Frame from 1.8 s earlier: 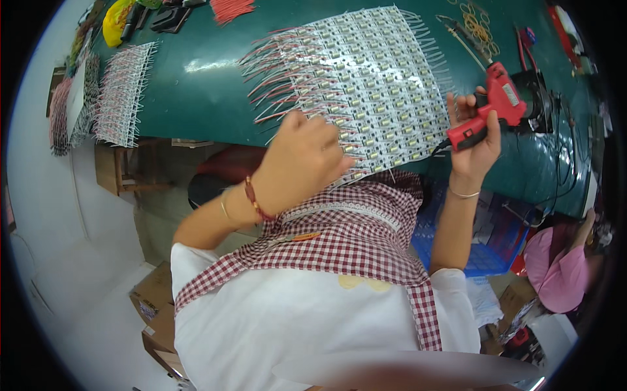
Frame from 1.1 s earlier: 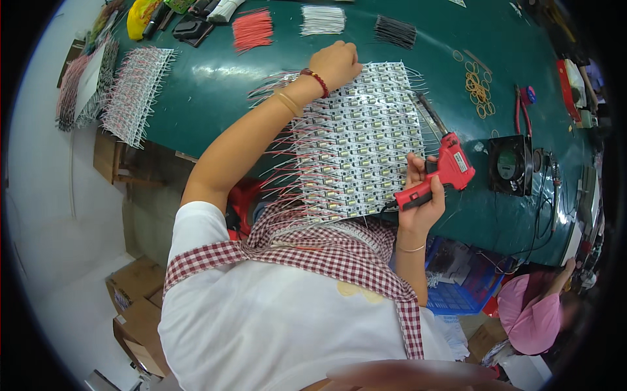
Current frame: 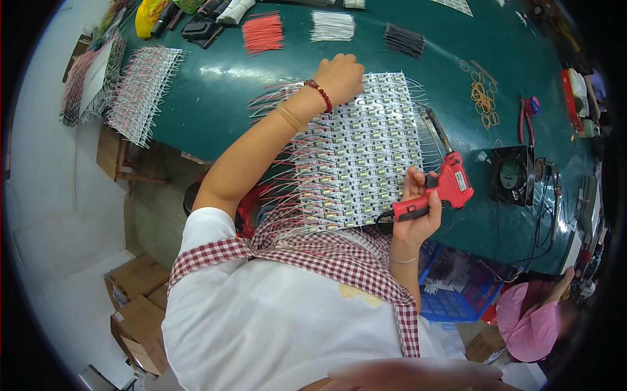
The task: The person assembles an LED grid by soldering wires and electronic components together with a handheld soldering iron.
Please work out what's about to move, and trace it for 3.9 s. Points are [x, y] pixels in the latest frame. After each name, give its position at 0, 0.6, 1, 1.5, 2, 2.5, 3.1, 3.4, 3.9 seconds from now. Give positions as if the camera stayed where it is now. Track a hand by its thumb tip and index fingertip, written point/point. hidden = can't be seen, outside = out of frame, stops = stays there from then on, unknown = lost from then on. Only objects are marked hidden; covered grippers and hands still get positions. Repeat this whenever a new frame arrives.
left hand: [357, 84]/[355, 82] [321, 78]/[317, 79] [344, 85]/[340, 82] [348, 85]/[344, 85] [315, 88]/[311, 87] [340, 103]/[333, 100] [352, 114]/[347, 108] [346, 112]/[339, 107] [349, 114]/[343, 111]

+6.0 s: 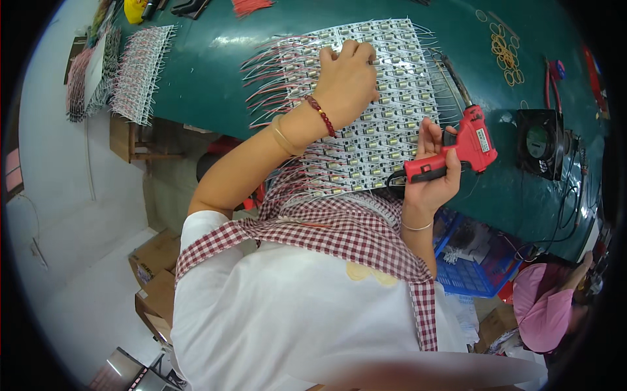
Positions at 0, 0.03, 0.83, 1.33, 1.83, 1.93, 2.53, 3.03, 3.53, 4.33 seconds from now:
left hand: [373, 93]/[367, 88] [372, 92]/[366, 88] [372, 109]/[368, 100] [330, 105]/[325, 107] [379, 122]/[373, 117] [365, 120]/[358, 118] [381, 136]/[377, 130] [341, 142]/[339, 133] [380, 147]/[375, 145] [380, 154]/[378, 150]

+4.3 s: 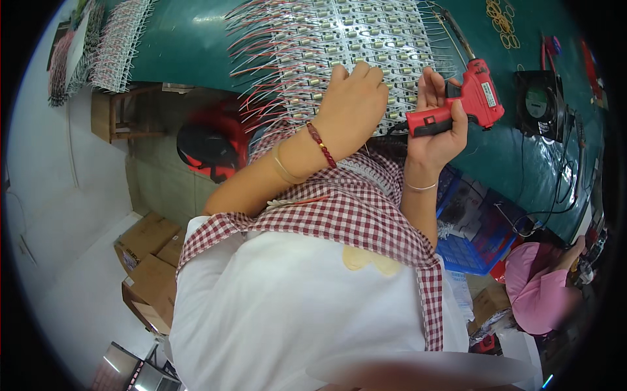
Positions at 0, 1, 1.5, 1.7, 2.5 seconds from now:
red soldering gun: [477, 96] [475, 89] [473, 88] [474, 90] [554, 213]
LED grid panel with wires: [355, 50] [355, 50] [355, 50] [355, 50] [376, 49]
left hand: [377, 105]/[375, 100] [360, 114]/[353, 113] [364, 144]/[366, 139] [347, 146]/[354, 140] [331, 139]/[357, 111]
right hand: [458, 101]/[452, 80] [458, 96]/[451, 73] [456, 95]/[449, 72] [457, 95]/[450, 72] [556, 216]/[555, 193]

